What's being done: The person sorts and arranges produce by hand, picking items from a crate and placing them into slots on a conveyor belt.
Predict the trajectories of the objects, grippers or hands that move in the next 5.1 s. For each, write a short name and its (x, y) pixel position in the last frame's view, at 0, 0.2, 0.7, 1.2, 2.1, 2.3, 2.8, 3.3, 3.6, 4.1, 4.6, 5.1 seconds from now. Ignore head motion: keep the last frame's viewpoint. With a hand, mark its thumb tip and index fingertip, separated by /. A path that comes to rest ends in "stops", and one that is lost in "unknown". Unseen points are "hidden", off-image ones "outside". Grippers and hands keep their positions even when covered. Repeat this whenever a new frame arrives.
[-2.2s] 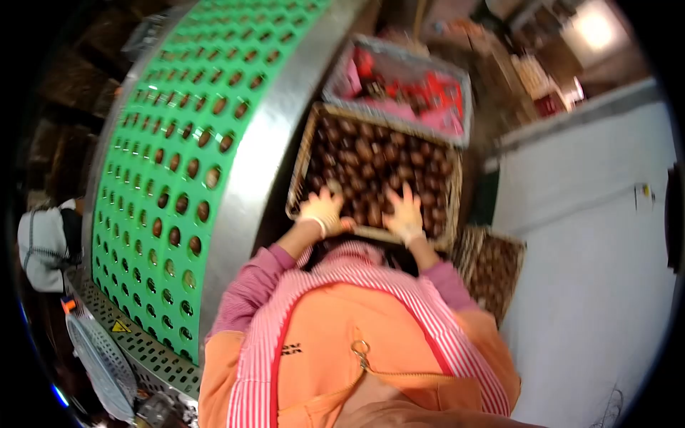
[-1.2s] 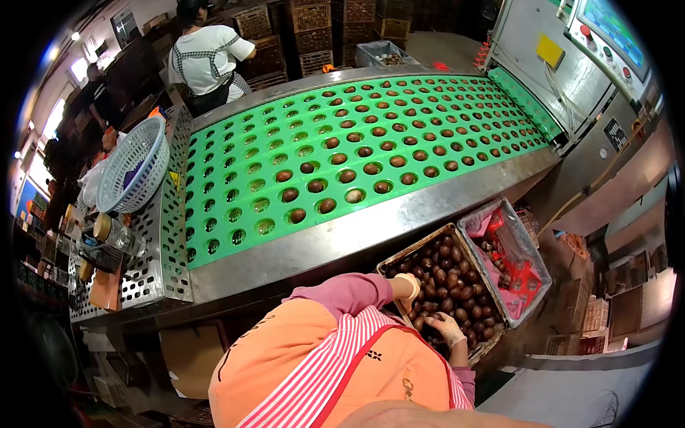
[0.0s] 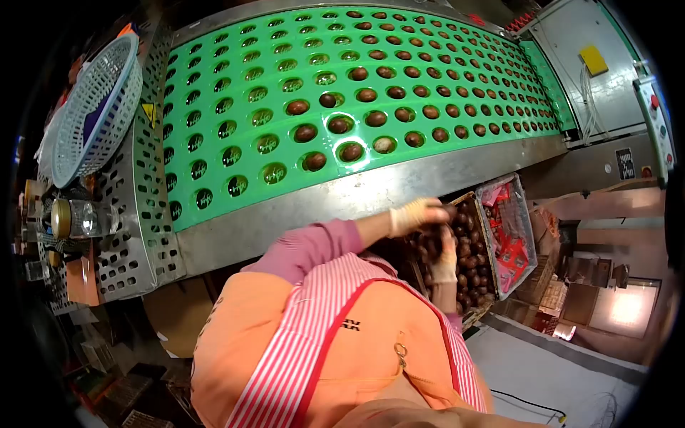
handful of dark brown oval produce: (445, 214) (358, 160) (243, 139) (233, 97) (261, 111) (233, 127) (267, 142) hidden hidden hidden hidden hidden
handful of dark brown oval produce: (432, 244) (381, 183) (269, 88) (283, 80) hidden hidden hidden hidden hidden hidden hidden hidden
handful of dark brown oval produce: hidden hidden hidden hidden hidden hidden hidden hidden hidden hidden (432, 264) (396, 198)
handful of dark brown oval produce: hidden hidden hidden hidden hidden hidden hidden hidden hidden hidden (450, 277) (406, 221)
left hand: (448, 217)/(450, 215) (358, 160)/(371, 157) (249, 144)/(239, 137) (238, 101)/(230, 94) (265, 111)/(272, 94) (234, 130)/(234, 117) (268, 146)/(272, 133) (423, 251)/(429, 233) (427, 285)/(436, 262) (425, 289)/(428, 271) (425, 281)/(426, 271) (400, 212)/(399, 190)
right hand: (446, 229)/(438, 220) (374, 178)/(372, 171) (270, 107)/(258, 96) (290, 83)/(278, 70) (392, 179)/(395, 170) (430, 211)/(431, 204) (479, 289)/(482, 287) (435, 302)/(454, 295) (458, 268)/(476, 263) (444, 275)/(455, 261) (444, 287)/(451, 269) (414, 199)/(400, 191)

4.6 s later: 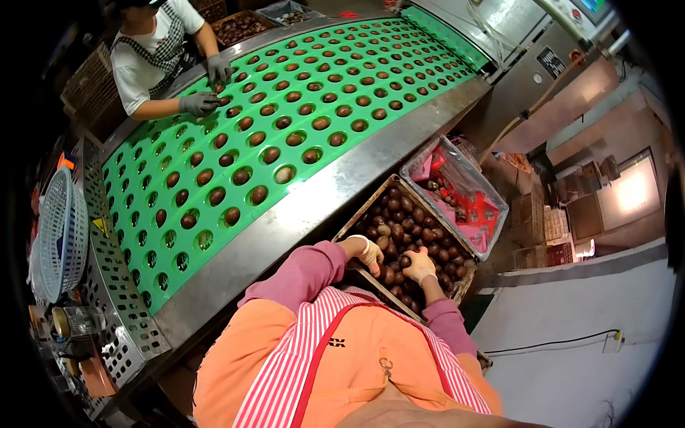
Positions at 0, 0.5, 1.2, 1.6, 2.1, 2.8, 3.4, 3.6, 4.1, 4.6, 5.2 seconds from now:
handful of dark brown oval produce: (379, 258) (289, 216) (141, 240) (138, 216) hidden hidden hidden hidden hidden hidden hidden
handful of dark brown oval produce: (408, 261) (309, 232) (148, 218) (160, 194) (209, 237) hidden hidden hidden hidden hidden hidden
handful of dark brown oval produce: hidden hidden hidden hidden hidden hidden hidden hidden (287, 316) (216, 263) (190, 240)
handful of dark brown oval produce: hidden hidden hidden hidden hidden hidden hidden hidden (346, 339) (330, 341) (333, 340)
left hand: (377, 276)/(378, 267) (293, 227)/(291, 208) (146, 246)/(138, 235) (136, 208)/(135, 205) (156, 208)/(158, 200) (207, 238)/(206, 217) (285, 338)/(308, 322) (294, 332)/(312, 316) (291, 336)/(297, 318) (227, 279)/(226, 256) (189, 256)/(194, 240)
right hand: (406, 273)/(406, 253) (302, 209)/(296, 208) (160, 227)/(148, 224) (161, 201)/(149, 190) (210, 240)/(201, 232) (291, 353)/(297, 348) (340, 349)/(363, 337) (338, 336)/(356, 317) (331, 343)/(342, 329) (317, 343)/(334, 333) (319, 340)/(338, 334)

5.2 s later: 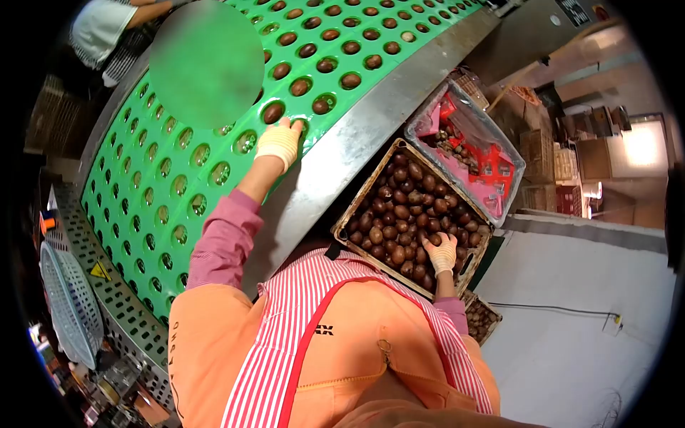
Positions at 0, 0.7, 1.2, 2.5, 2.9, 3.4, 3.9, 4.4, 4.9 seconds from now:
handful of dark brown oval produce: (437, 240) (243, 144) (203, 114) hidden hidden hidden hidden hidden hidden
left hand: (291, 145)/(296, 127) (273, 221)/(261, 199) (275, 221)/(265, 199) (216, 126)/(223, 108) (233, 124)/(222, 103) (413, 204)/(428, 170) (414, 213)/(429, 175) (417, 217)/(436, 180) (421, 235)/(424, 187)
right hand: (425, 240)/(439, 234) (254, 142)/(242, 138) (205, 119)/(194, 113) (471, 223)/(476, 220) (436, 250)/(454, 239) (450, 205)/(459, 205) (456, 200)/(452, 201) (446, 196)/(448, 196) (443, 192)/(430, 192)

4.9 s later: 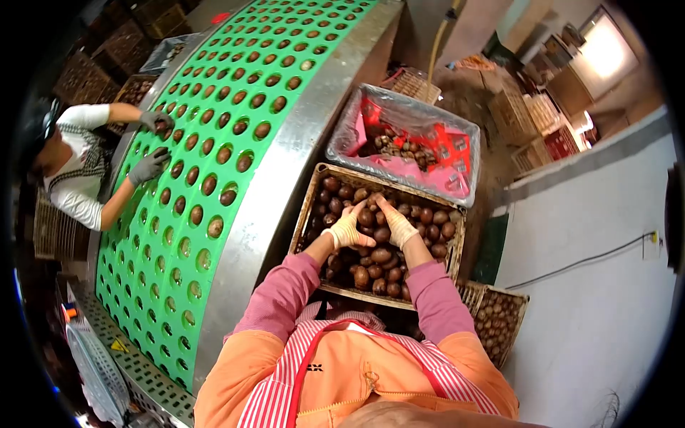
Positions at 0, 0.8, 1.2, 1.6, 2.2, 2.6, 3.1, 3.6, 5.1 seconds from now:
handful of dark brown oval produce: (371, 220) (188, 267) (148, 292) (140, 267) (166, 264) hidden hidden hidden hidden
left hand: (374, 247)/(364, 199) (193, 267)/(185, 247) (145, 288)/(152, 278) (144, 263)/(144, 259) (179, 268)/(170, 255) (163, 236)/(158, 238) (158, 222)/(153, 211) (320, 275)/(319, 240) (359, 276)/(348, 229)
right hand: (377, 196)/(374, 201) (183, 249)/(186, 243) (177, 251)/(180, 235) (147, 223)/(142, 215) (193, 234)/(194, 226) (276, 246)/(282, 235) (407, 280)/(419, 272) (370, 269)/(382, 234) (352, 245)/(362, 232)

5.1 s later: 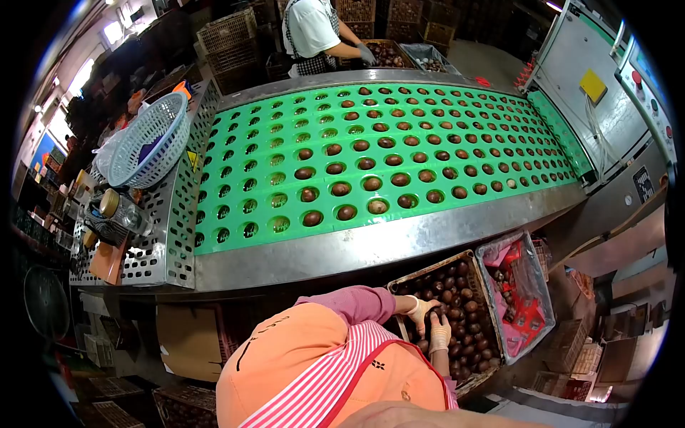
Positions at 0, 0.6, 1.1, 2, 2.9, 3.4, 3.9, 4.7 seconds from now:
handful of dark brown oval produce: (433, 318) (433, 327) (436, 323) (423, 270) (281, 170) (274, 159) (264, 174) hidden
left hand: (419, 335)/(439, 302) (417, 342)/(438, 309) (426, 336)/(439, 305) (406, 288)/(428, 248) (255, 189)/(249, 183) (253, 151)/(255, 148) (233, 174)/(234, 167) (253, 199)/(255, 194)
right hand: (433, 313)/(441, 312) (440, 315)/(434, 315) (444, 318)/(438, 318) (434, 256)/(424, 250) (279, 177)/(280, 161) (272, 163)/(274, 151) (265, 182)/(262, 162) (260, 219)/(254, 210)

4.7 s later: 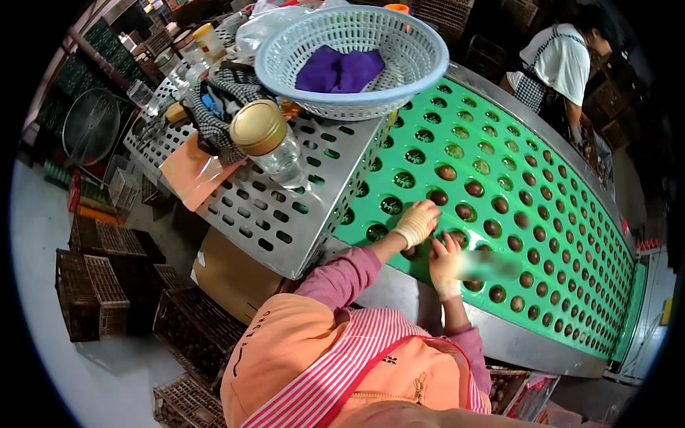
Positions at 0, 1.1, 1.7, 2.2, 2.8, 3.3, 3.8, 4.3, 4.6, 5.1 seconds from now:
handful of dark brown oval produce: hidden hidden hidden (479, 424) outside (540, 359) (448, 213) (478, 184) (518, 200) hidden
handful of dark brown oval produce: hidden hidden hidden hidden hidden (475, 424) outside (517, 378) (519, 310) (564, 269)
left hand: (435, 220)/(437, 213) (491, 252)/(495, 239) outside/(483, 425) outside/(480, 423) outside/(471, 425) (539, 376)/(543, 357) (447, 229)/(449, 199) (481, 189)/(484, 178) (528, 204)/(522, 197) (521, 291)/(532, 283)
right hand: (433, 252)/(434, 239) (501, 399)/(506, 394) outside/(481, 427) (468, 426)/(476, 418) outside/(475, 423) (471, 421)/(478, 419) outside/(495, 426) (530, 375)/(528, 366) (511, 317)/(524, 302) (558, 269)/(569, 260)

